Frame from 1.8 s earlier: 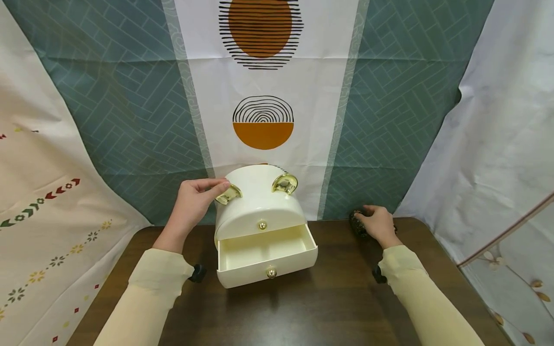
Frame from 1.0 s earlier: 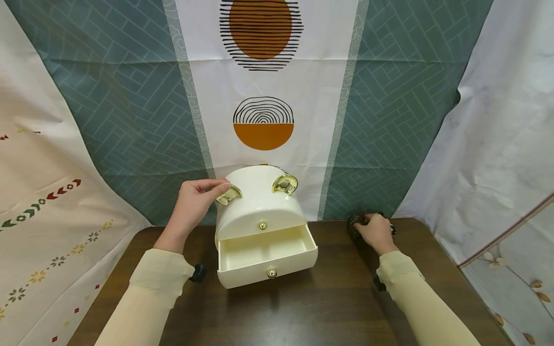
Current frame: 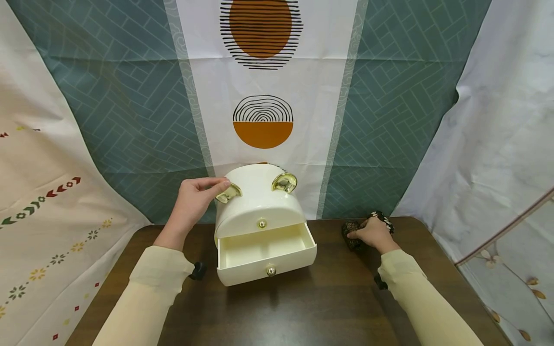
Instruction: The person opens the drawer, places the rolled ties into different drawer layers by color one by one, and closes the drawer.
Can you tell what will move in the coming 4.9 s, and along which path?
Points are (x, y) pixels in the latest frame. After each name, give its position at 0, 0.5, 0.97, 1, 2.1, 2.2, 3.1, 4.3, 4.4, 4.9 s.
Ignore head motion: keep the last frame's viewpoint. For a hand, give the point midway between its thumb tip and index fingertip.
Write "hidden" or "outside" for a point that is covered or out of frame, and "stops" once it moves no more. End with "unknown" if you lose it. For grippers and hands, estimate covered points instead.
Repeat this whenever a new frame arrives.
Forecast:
dark brown patterned rolled tie: (351, 235) (351, 238) (341, 202) (339, 199) (285, 217) (283, 221) (279, 236) (270, 241) stops
right hand: (354, 236) (354, 237) (343, 198) (342, 195) (285, 220) (283, 223) (278, 240) (275, 248) (274, 247) (275, 239)

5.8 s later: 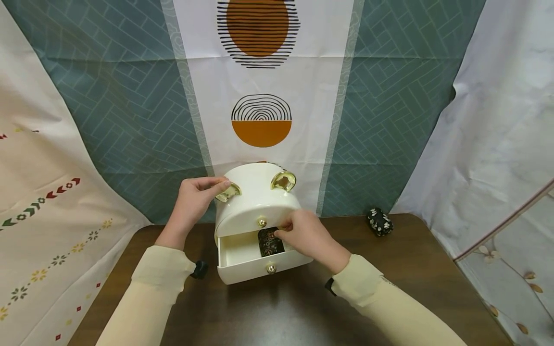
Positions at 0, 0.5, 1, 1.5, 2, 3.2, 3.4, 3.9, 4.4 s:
right hand: (274, 236) (278, 233) (278, 253) (276, 261) (271, 267) (266, 272) (266, 271) (263, 264) (262, 259)

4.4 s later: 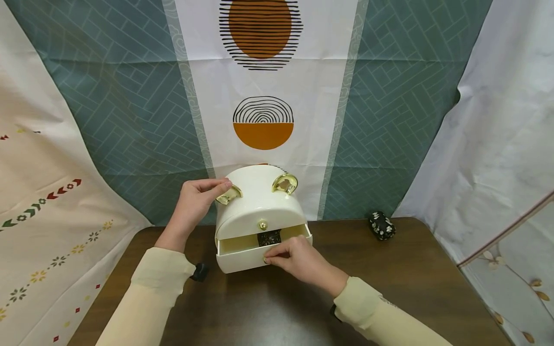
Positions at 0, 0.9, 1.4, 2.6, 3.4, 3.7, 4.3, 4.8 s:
cream rectangular drawer with gold knob: (264, 255) (262, 247) (262, 243) stops
right hand: (263, 262) (260, 253) (259, 248) (264, 254) (262, 261) stops

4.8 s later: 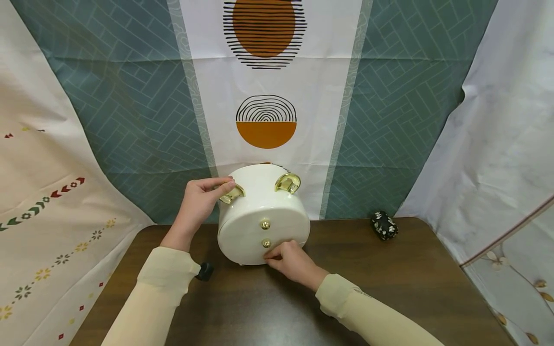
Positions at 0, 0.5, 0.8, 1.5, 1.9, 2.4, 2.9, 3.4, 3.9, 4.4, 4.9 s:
cream curved drawer with gold knob: (265, 259) (266, 258) (266, 258) (266, 258) (267, 257) (267, 258) (269, 260) (270, 266) (272, 273) stops
right hand: (262, 261) (262, 262) (260, 262) (262, 263) (263, 260) (263, 260) (265, 264) (266, 275) (268, 286) (272, 293) (309, 214)

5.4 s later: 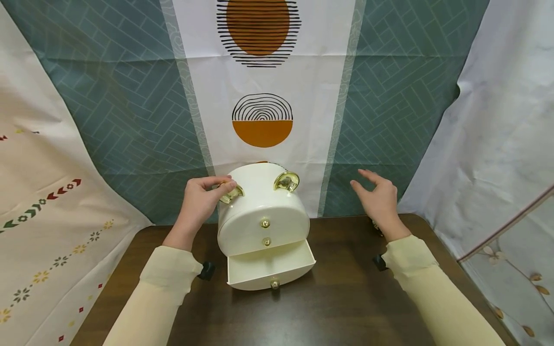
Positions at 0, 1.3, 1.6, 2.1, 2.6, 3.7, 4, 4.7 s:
black rolled tie with white flowers: hidden (378, 225) (377, 233) (365, 234) (337, 190) (278, 250) (274, 258) (278, 256)
right hand: (353, 175) (373, 221) (375, 232) (365, 227) (338, 183) (274, 251) (270, 259) (274, 263)

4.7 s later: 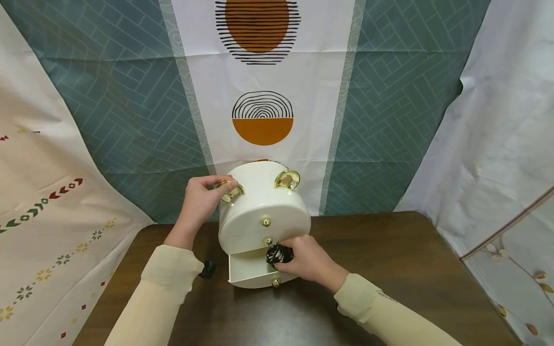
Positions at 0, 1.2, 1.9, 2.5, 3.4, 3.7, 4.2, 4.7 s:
right hand: (275, 261) (283, 255) (275, 266) (270, 284) (269, 284) (269, 281) (268, 277) (268, 273)

